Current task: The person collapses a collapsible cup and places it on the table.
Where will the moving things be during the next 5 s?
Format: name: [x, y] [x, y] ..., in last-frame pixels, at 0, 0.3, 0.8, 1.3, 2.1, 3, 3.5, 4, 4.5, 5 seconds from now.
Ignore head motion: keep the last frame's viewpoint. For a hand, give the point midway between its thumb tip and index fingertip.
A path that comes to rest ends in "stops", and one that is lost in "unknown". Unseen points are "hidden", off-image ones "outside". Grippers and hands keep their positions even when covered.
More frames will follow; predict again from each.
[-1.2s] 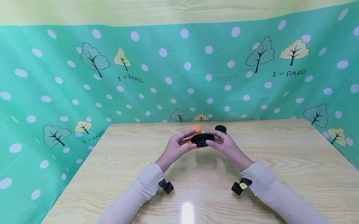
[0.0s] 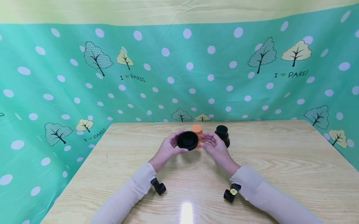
black collapsible cup: [187, 141] [176, 137] [169, 136] stops
orange collapsible cup: [198, 134] [198, 134] [196, 136] [196, 135] [195, 136] [196, 135] [195, 134] [198, 140] [201, 145] [199, 147]
left hand: [183, 141] [171, 137] [166, 136] [166, 138] [166, 138] [161, 128] [170, 126] [185, 133] [192, 139] [191, 139]
right hand: [200, 140] [201, 142] [198, 137] [196, 134] [195, 136] [196, 137] [196, 134] [198, 138] [199, 144] [201, 143]

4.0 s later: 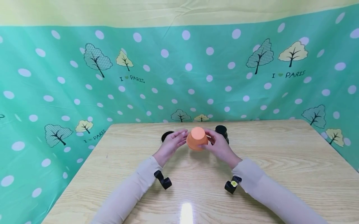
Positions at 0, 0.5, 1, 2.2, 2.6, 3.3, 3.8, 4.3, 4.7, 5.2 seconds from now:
orange collapsible cup: [197, 139] [199, 145] [198, 146] [199, 150] [200, 150] [200, 148] [202, 141] [199, 141] [198, 147] [199, 149]
left hand: [184, 133] [192, 139] [190, 139] [193, 140] [195, 141] [195, 140] [193, 136] [193, 137] [192, 139] [195, 140]

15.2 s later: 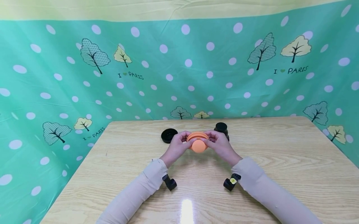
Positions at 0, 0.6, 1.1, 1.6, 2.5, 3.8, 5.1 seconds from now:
left hand: [194, 140] [193, 132] [193, 132] [192, 133] [195, 134] [192, 131] [193, 131]

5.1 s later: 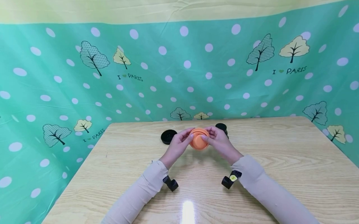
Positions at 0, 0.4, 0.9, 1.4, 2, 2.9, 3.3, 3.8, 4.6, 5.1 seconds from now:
right hand: [199, 134] [201, 133] [199, 135] [195, 140] [200, 133] [200, 134] [200, 135] [200, 136] [200, 138] [203, 137]

